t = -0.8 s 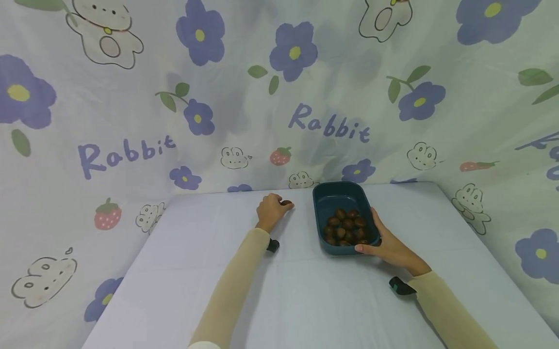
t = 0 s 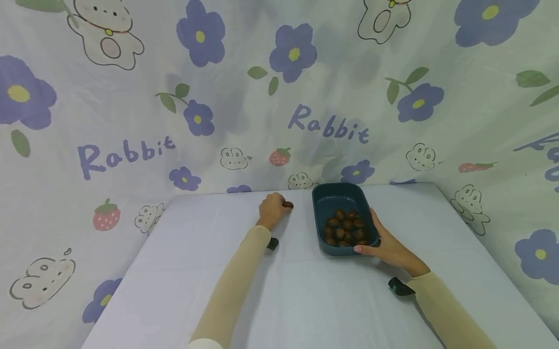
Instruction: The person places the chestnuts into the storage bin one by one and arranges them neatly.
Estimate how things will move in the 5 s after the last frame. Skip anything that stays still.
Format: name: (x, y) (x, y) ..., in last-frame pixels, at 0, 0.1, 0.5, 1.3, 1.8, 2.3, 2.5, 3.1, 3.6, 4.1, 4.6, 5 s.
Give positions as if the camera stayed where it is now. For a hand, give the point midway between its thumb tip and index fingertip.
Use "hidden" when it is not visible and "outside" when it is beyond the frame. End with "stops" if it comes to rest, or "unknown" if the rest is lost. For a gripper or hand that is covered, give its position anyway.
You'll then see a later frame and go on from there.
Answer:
brown chestnut: (287, 205) (287, 205) (287, 206) (292, 206) (301, 202) (309, 198) (314, 198) (323, 202) (325, 205) (323, 208) (324, 211) (324, 212)
left hand: (278, 207) (278, 208) (277, 210) (283, 209) (291, 206) (301, 201) (306, 200) (316, 204) (317, 208) (317, 212) (316, 216) (317, 219)

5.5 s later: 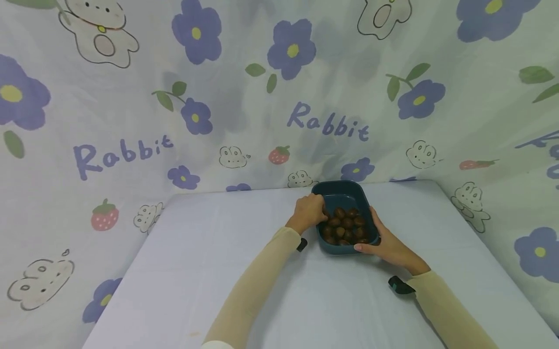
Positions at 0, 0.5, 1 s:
left hand: (318, 217) (319, 218) (309, 198)

